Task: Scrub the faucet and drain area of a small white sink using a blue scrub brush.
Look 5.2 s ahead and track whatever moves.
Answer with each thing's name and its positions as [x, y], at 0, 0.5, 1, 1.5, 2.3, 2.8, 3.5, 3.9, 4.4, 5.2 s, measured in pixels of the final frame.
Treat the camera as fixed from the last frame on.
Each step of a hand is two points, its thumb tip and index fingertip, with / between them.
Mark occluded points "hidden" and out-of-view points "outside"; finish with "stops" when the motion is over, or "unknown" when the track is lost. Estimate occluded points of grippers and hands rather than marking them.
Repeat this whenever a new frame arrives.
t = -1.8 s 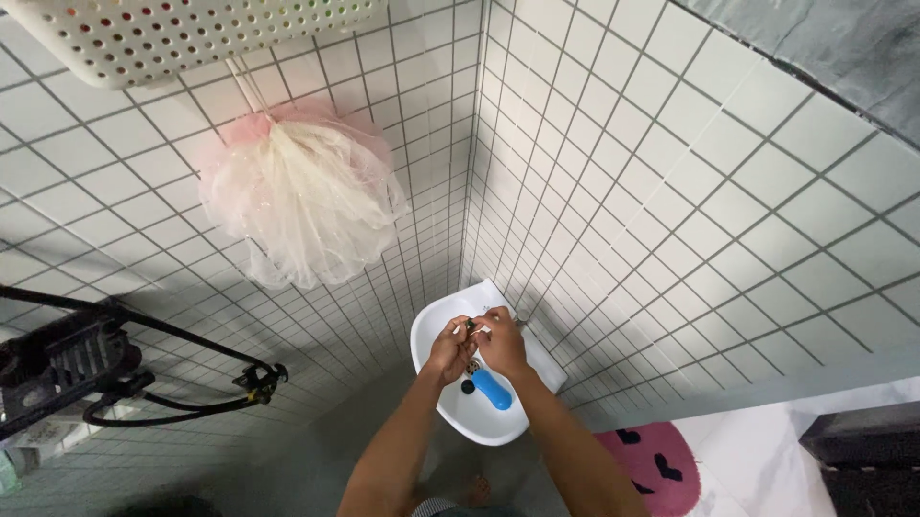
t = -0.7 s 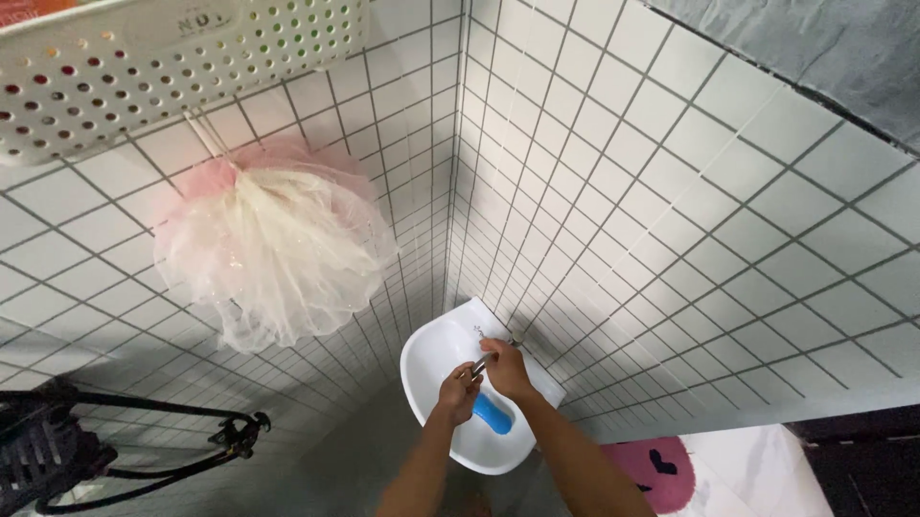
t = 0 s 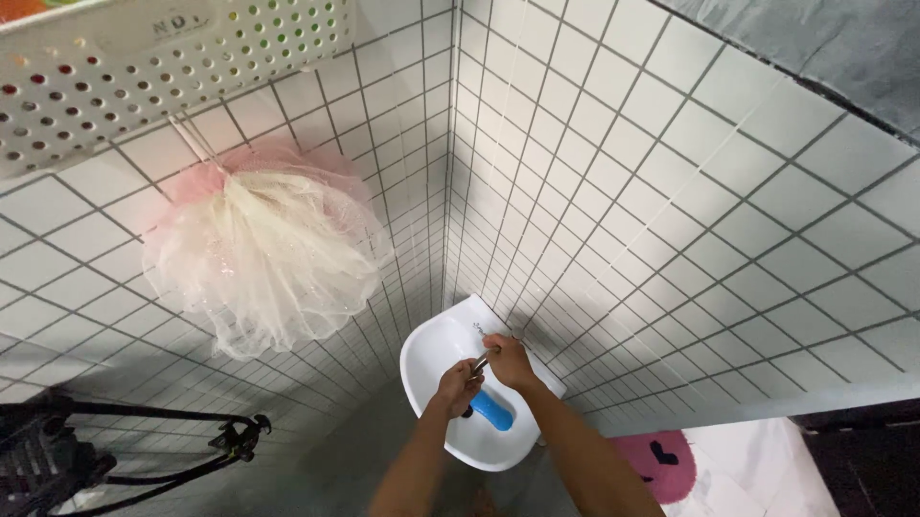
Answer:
left hand: [466, 357]/[480, 363] [466, 358]/[480, 368] [473, 361]/[481, 360] [471, 364]/[481, 361] [474, 359]/[482, 359] [469, 355]/[482, 365] [473, 364]/[475, 354] [468, 360]/[471, 347] [467, 356]/[481, 366] [474, 352]/[486, 346]
right hand: [492, 351]/[486, 340] [487, 355]/[481, 345] [484, 360]/[480, 346] [483, 362]/[482, 348] [486, 360]/[482, 346] [485, 360]/[482, 346] [482, 359]/[483, 346] [485, 360]/[483, 346] [486, 361]/[483, 346] [520, 345]/[522, 346]

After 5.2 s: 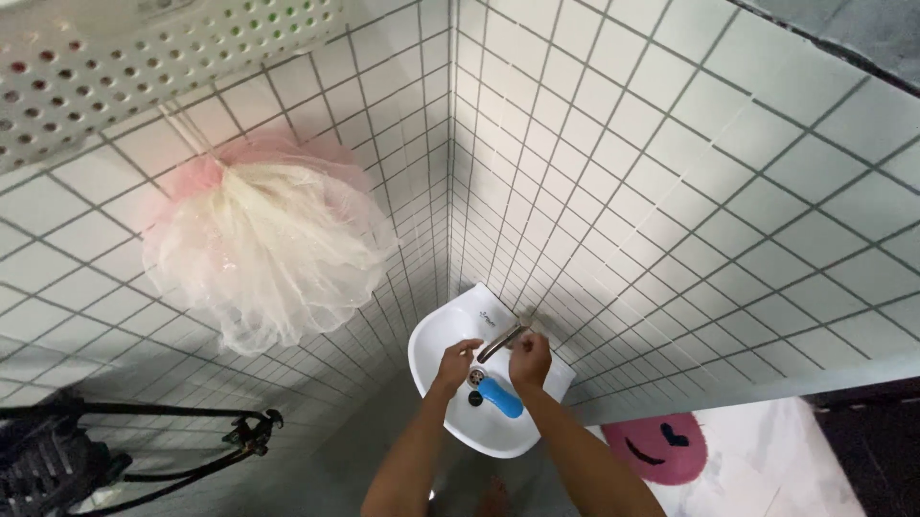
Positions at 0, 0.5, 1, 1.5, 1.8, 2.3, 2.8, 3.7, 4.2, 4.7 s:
blue scrub brush: [500, 396] [500, 396] [500, 396] [500, 396] [500, 396] [500, 396] [500, 396] [500, 396] [500, 396] [495, 371]
metal faucet lever: hidden hidden hidden hidden hidden hidden hidden [528, 320] [537, 324] [547, 328]
left hand: [471, 347]/[483, 341] [503, 345]/[507, 330] [509, 344]/[514, 335] [506, 347]/[513, 335] [507, 346]/[509, 337] [506, 347]/[509, 340] [497, 350]/[510, 339] [478, 365]/[482, 354] [462, 365]/[467, 371] [478, 384]/[481, 385]
right hand: [518, 339]/[519, 340] [494, 354]/[491, 355] [498, 345]/[497, 350] [498, 348]/[492, 359] [498, 346]/[486, 350] [490, 342]/[491, 356] [519, 354]/[496, 362] [528, 336]/[530, 318] [519, 353]/[525, 344] [495, 385]/[503, 353]

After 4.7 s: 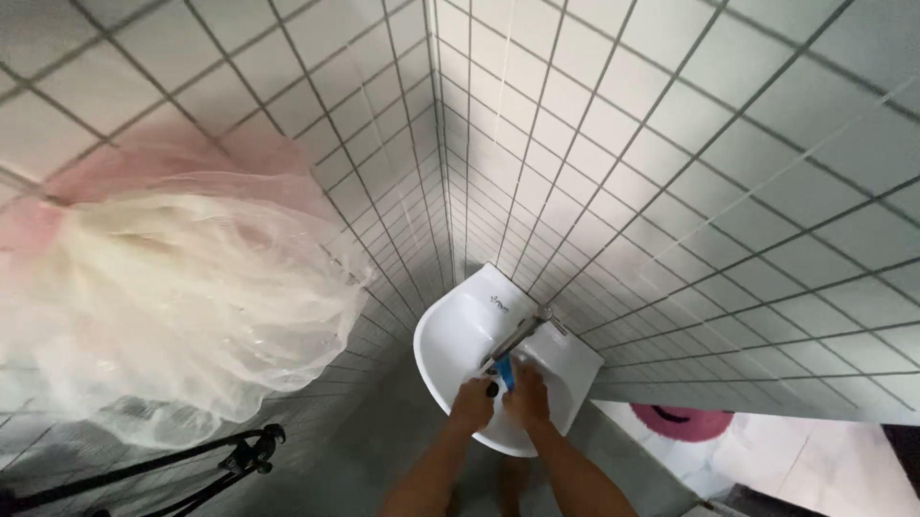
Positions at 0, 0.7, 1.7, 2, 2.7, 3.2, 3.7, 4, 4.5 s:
blue scrub brush: [506, 372] [499, 375] [524, 367] [500, 380] [499, 380] [496, 374] [506, 359] [484, 356] [481, 356]
round black drain stopper: [492, 389] [474, 373] [474, 374] [477, 377] [474, 373] [477, 369] [471, 369] stops
left hand: [490, 394]/[492, 393] [483, 377]/[470, 377] [479, 373]/[478, 374] [479, 381]/[477, 366] [476, 373]/[476, 363] [482, 372]/[481, 368] [471, 368]/[470, 368] [468, 368]/[470, 367] [465, 370]/[463, 369]
right hand: [508, 392]/[514, 355] [513, 394]/[506, 360] [525, 380]/[520, 357] [512, 391]/[503, 370] [488, 382]/[497, 380] [489, 380]/[498, 393] [497, 372]/[515, 334] [489, 375]/[482, 335] [486, 368]/[483, 338]

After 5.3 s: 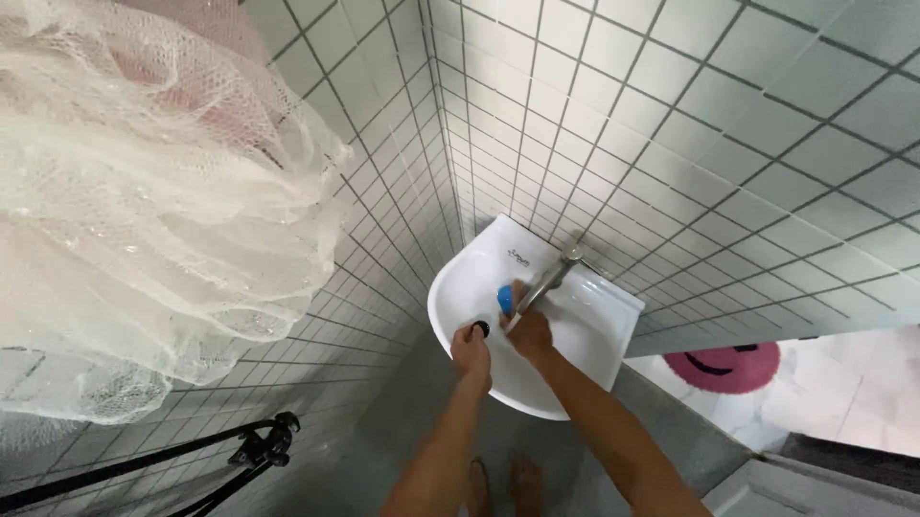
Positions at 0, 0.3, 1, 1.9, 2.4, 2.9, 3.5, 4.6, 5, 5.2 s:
blue scrub brush: [506, 300] [538, 323] [533, 318] [516, 330] [517, 327] [519, 325] [533, 314] [515, 301] [486, 322] [502, 292]
right hand: [503, 317]/[520, 282] [541, 344]/[544, 313] [547, 334]/[543, 315] [522, 350]/[527, 319] [514, 340]/[514, 328] [507, 336]/[528, 329] [523, 327]/[539, 297] [504, 313]/[531, 286] [493, 336]/[483, 303] [504, 324]/[509, 294]

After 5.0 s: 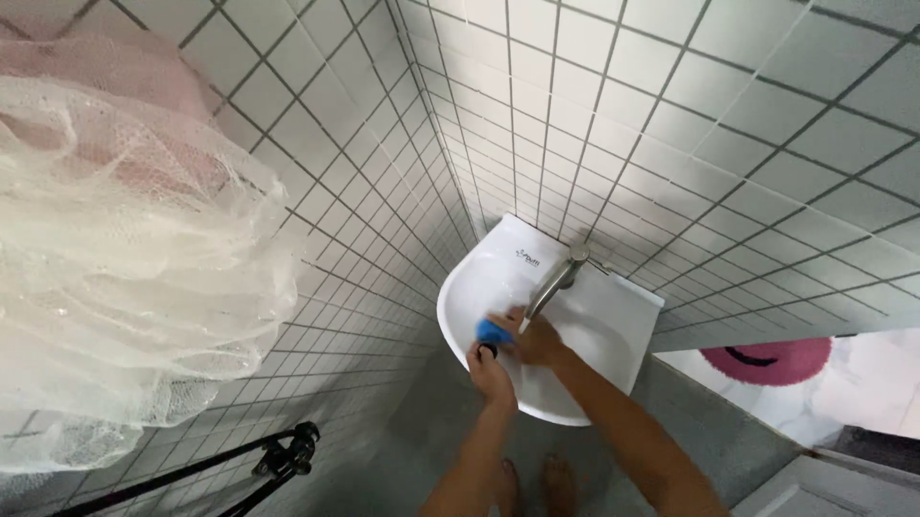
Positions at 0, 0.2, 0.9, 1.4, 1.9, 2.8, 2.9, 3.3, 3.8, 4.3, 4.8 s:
blue scrub brush: [494, 333] [510, 301] [512, 287] [520, 295] [500, 256] [468, 256] [456, 282] [468, 315] [509, 305] [488, 314] [505, 336]
round black drain stopper: [487, 349] [504, 340] [508, 322] [505, 318] hidden hidden hidden hidden [487, 333] [490, 310] [500, 301]
left hand: [482, 349]/[484, 344] [498, 339]/[499, 336] [507, 321]/[507, 319] [502, 320]/[499, 318] [503, 320]/[503, 317] [505, 317]/[503, 315] [508, 321]/[507, 317] [513, 338]/[517, 329] [484, 335]/[476, 330] [489, 308]/[485, 303] [498, 303]/[493, 299]
right hand: [502, 347]/[490, 314] [514, 334]/[518, 303] [510, 316]/[501, 278] [523, 314]/[519, 287] [490, 271]/[503, 247] [479, 274]/[477, 249] [473, 289]/[462, 269] [469, 330]/[461, 302] [508, 326]/[506, 303] [492, 329]/[495, 306] [493, 347]/[508, 316]

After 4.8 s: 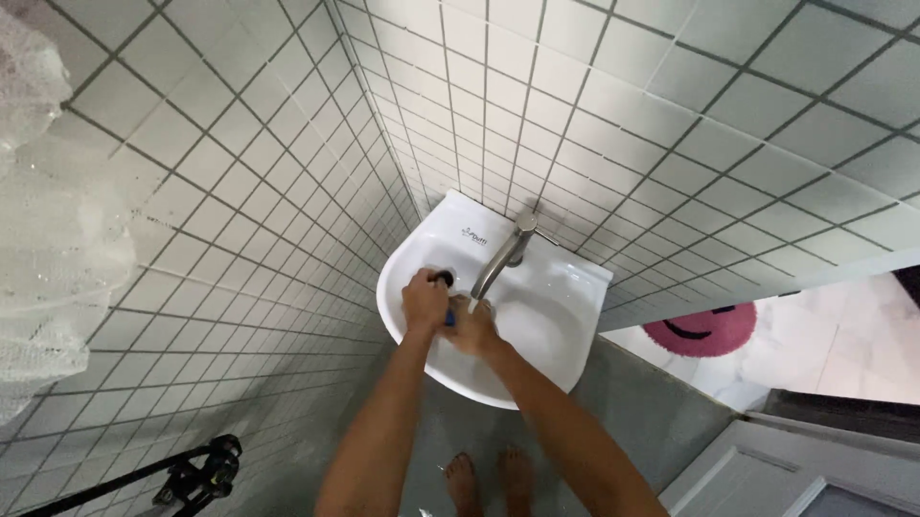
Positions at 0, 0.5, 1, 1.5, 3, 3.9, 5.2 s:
blue scrub brush: [450, 314] [441, 332] [435, 338] [427, 341] [518, 328] [480, 297] [512, 320]
round black drain stopper: [444, 277] [434, 286] [429, 295] [428, 302] [473, 311] [460, 305] hidden
left hand: [441, 279]/[437, 275] [431, 286]/[429, 285] [427, 295]/[425, 293] [423, 300]/[419, 296] [471, 304]/[478, 307] [467, 297]/[470, 288] [445, 291]/[455, 292]
right hand: [437, 327]/[453, 294] [422, 347]/[438, 322] [413, 364]/[442, 345] [414, 360]/[446, 332] [535, 334]/[526, 320] [481, 302]/[481, 298] [473, 278]/[464, 273]

